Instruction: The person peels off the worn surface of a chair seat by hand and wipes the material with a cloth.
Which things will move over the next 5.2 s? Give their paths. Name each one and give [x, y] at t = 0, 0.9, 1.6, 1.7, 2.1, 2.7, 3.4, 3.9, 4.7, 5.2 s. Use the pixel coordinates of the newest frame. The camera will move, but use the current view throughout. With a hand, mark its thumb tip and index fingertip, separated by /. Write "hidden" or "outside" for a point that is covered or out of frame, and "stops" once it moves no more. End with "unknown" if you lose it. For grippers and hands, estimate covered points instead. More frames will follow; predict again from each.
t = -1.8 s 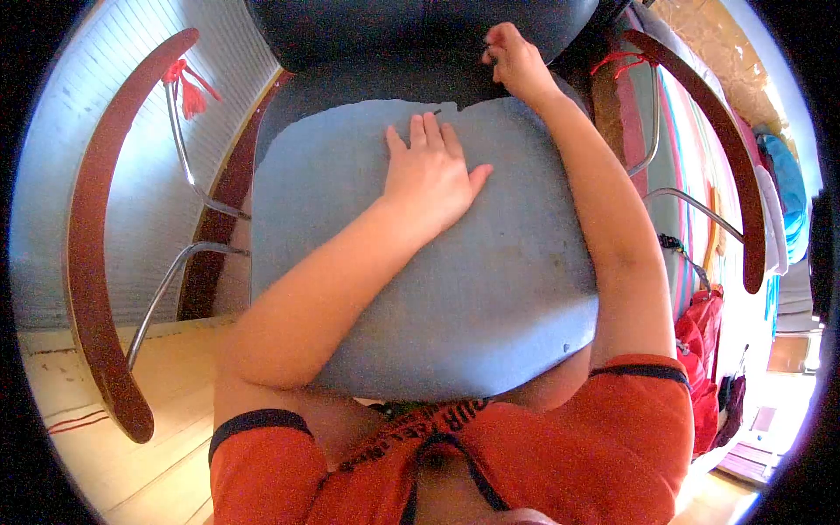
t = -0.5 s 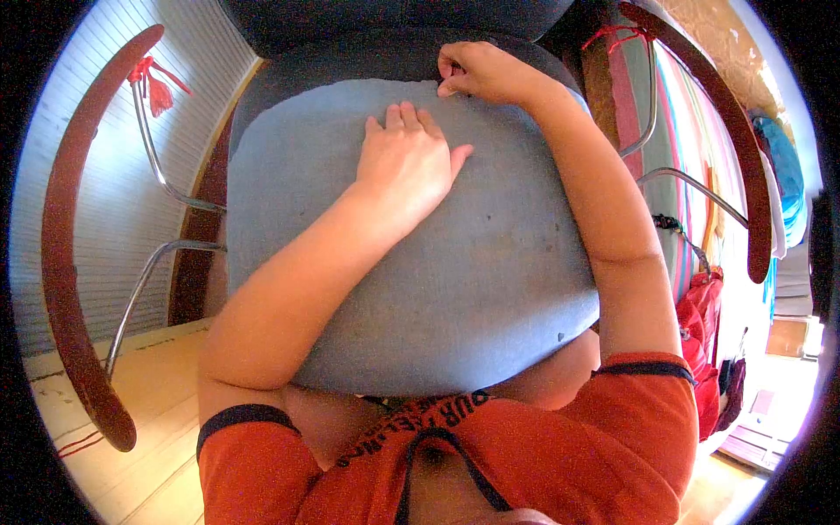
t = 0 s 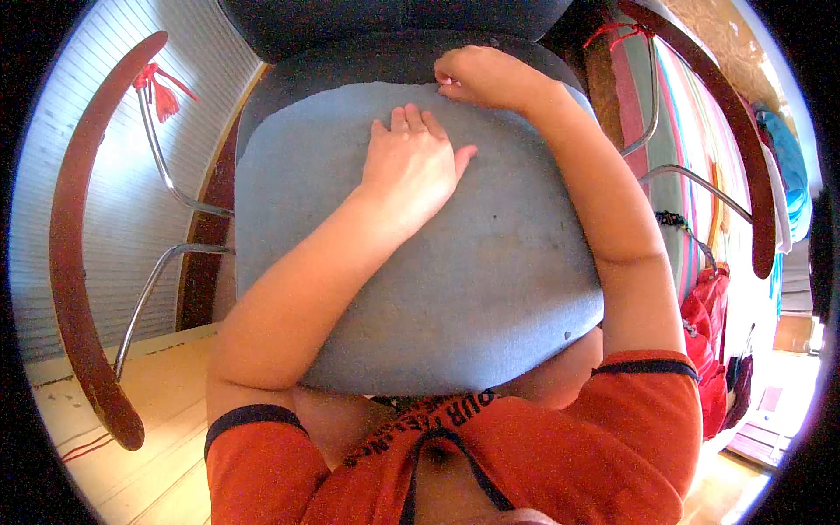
small black faux-leather scrap: [453, 83] [453, 81] [546, 11] [527, 44] [557, 67] [525, 366] hidden hidden hidden hidden
long wide black faux-leather strip: hidden hidden hidden hidden hidden hidden hidden [418, 73] [458, 60] [462, 60]
left hand: [464, 149]/[422, 116] [464, 149]/[422, 116] [464, 148]/[423, 115] [466, 148]/[423, 120] [463, 146]/[424, 118] [460, 122]/[444, 104] [512, 194]/[496, 189] [415, 81]/[407, 63] [430, 64]/[420, 57] [441, 72]/[433, 66]
right hand: [446, 92]/[450, 80] [448, 87]/[452, 79] outside [509, 0]/[512, 9] [567, 74]/[579, 73] [566, 370]/[547, 358] [545, 102]/[535, 87] [458, 71]/[446, 64] [496, 51]/[482, 49] [491, 54]/[480, 54]

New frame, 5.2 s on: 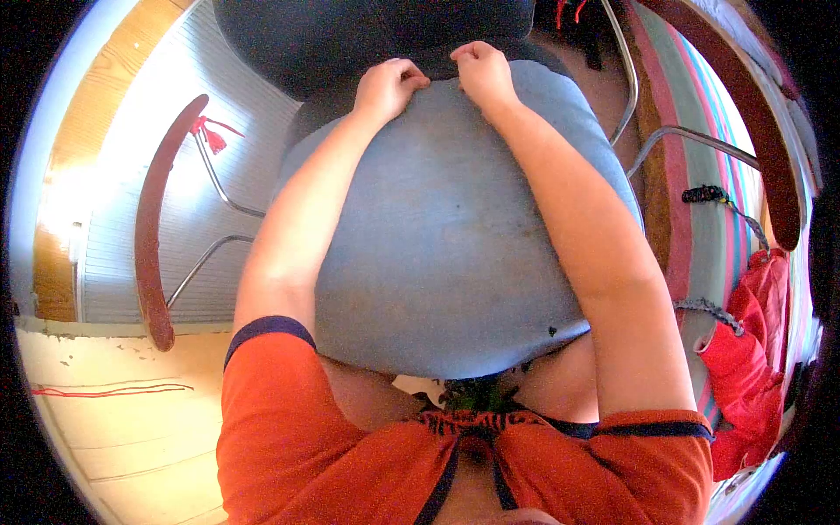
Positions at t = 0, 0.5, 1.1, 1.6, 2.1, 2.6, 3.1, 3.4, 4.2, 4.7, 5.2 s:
long wide black faux-leather strip: [438, 67] [437, 63] [446, 55] [340, 83] [323, 106] [266, 144] [304, 120] [272, 123] [266, 152] hidden hidden
left hand: [425, 82]/[419, 78] [416, 67]/[412, 65] [444, 49]/[436, 52] [299, 67]/[302, 75] [347, 85]/[319, 61] [244, 126]/[248, 136] [330, 121]/[294, 118] [279, 121]/[269, 133] [262, 149]/[250, 160] [278, 139]/[289, 159] [272, 143]/[267, 163]
right hand: [460, 54]/[455, 56] [463, 54]/[460, 53] [475, 70]/[472, 59] [476, 73]/[472, 65] [480, 67]/[475, 64] [478, 71]/[475, 65] [475, 68]/[472, 63] [479, 69]/[469, 64] [480, 74]/[475, 69] stops

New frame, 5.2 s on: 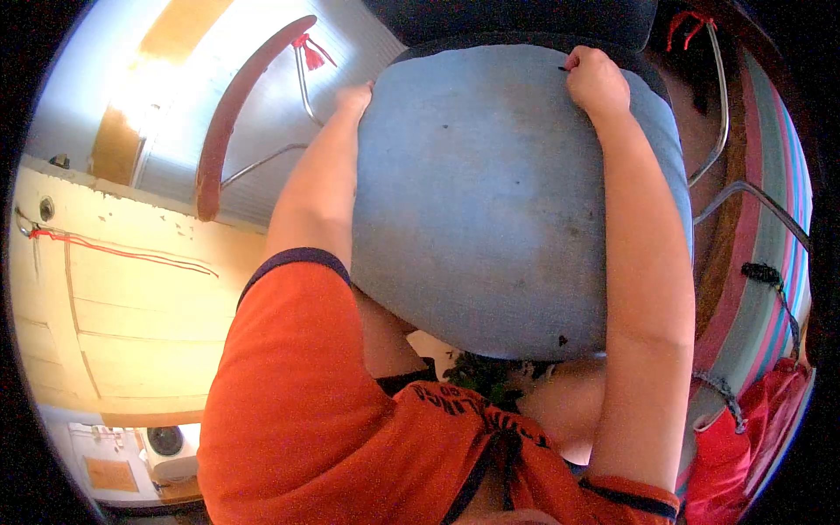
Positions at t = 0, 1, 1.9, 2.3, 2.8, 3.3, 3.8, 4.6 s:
swivel chair with worn blue seat and wooden armrests: [509, 186] [509, 186] [509, 186] [509, 186] [509, 186] [504, 218] [502, 233] [488, 271]
long wide black faux-leather strip: hidden [362, 86] [316, 253] [311, 341] [308, 361] hidden hidden hidden
left hand: [368, 79]/[359, 96] [372, 82]/[357, 99] [302, 312]/[302, 313] [325, 325]/[317, 313] [337, 254]/[322, 206] [340, 255]/[327, 217] [434, 330]/[445, 300] [461, 335]/[474, 312]
right hand: [574, 69]/[572, 64] [570, 67]/[567, 63] [567, 48]/[580, 52] [416, 77]/[403, 65] [361, 173]/[334, 172] [445, 416]/[438, 393] [483, 353]/[483, 344] [526, 372]/[513, 378]

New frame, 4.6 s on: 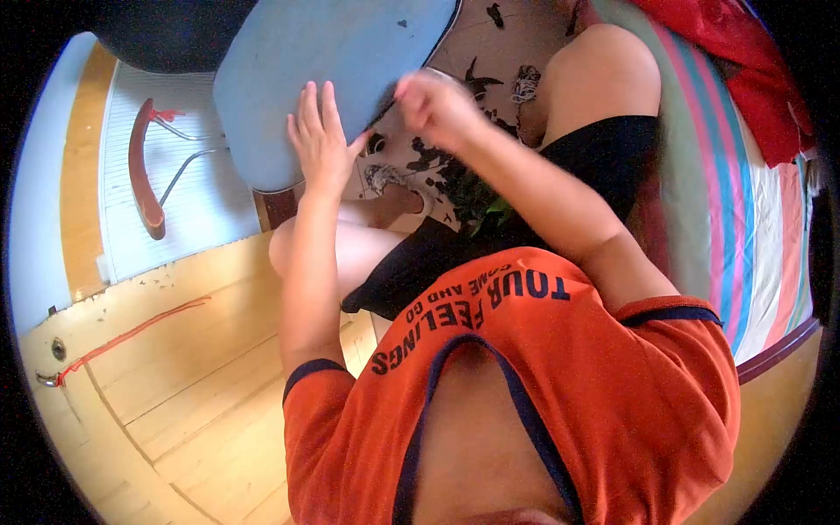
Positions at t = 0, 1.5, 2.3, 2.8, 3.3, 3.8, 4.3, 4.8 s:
swivel chair with worn blue seat and wooden armrests: [322, 68] [314, 67] [314, 67] [314, 67] [325, 39] [323, 45] [313, 50] [284, 35]
left hand: [365, 130]/[327, 84] [365, 124]/[374, 125] [322, 177]/[331, 187] [378, 110]/[360, 102] [406, 84]/[394, 26] [401, 83]/[388, 33] [410, 89]/[400, 89] [387, 51]/[361, 6]
right hand: [409, 83]/[403, 93] outside [449, 35]/[434, 53] [441, 41]/[442, 56] [439, 35]/[438, 47] outside [431, 59]/[435, 72] [427, 54]/[426, 65]

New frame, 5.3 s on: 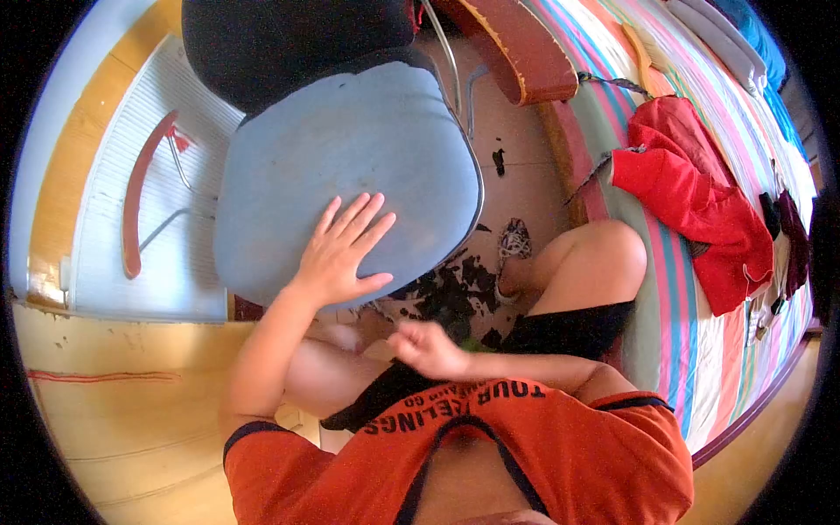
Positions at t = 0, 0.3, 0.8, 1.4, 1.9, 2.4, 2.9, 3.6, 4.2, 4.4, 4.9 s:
swivel chair with worn blue seat and wooden armrests: [349, 168] [338, 182] [305, 193] [310, 187] [315, 186] [315, 186] [319, 186] [325, 188] stops
narrow black faux-leather strip: hidden hidden hidden hidden [357, 78] [377, 79] [431, 80] [467, 119] [454, 137] [451, 173] [488, 256]
left hand: [386, 274]/[390, 212] [353, 309]/[349, 255] [412, 161]/[420, 134] [338, 116]/[335, 106] stops
right hand: [394, 342]/[403, 345] [452, 328]/[436, 322] [448, 112]/[446, 105] [354, 91]/[359, 80] [348, 90]/[367, 78] [367, 75]/[385, 77] [449, 82]/[466, 89] [489, 110]/[493, 99] [459, 125]/[454, 116] [459, 161]/[455, 155] [482, 234]/[495, 231]

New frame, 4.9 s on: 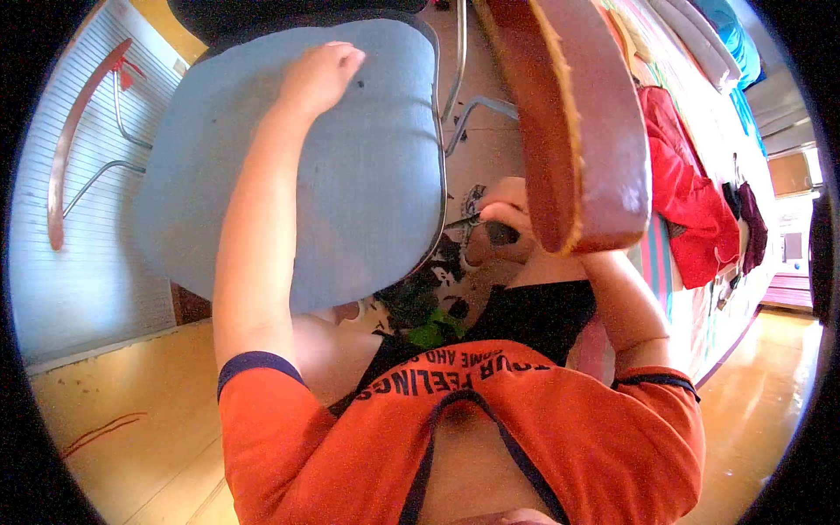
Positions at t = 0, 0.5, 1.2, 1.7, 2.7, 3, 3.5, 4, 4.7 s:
swivel chair with worn blue seat and wooden armrests: [302, 155] [305, 164] [332, 144] [327, 149] stops
left hand: [354, 55]/[347, 46] [405, 112]/[407, 121] [426, 97]/[418, 85] [422, 95]/[411, 89] [450, 159]/[446, 144] [452, 155]/[446, 149] [448, 175]/[437, 177] [437, 107]/[427, 96] [420, 105]/[411, 99]
right hand: [494, 208]/[500, 204] [468, 99]/[457, 82] [473, 110]/[460, 93] [441, 114]/[428, 106] [437, 111]/[423, 120] [402, 114]/[401, 111] [439, 116]/[426, 119] [440, 118]/[428, 121] [440, 126]/[430, 130]

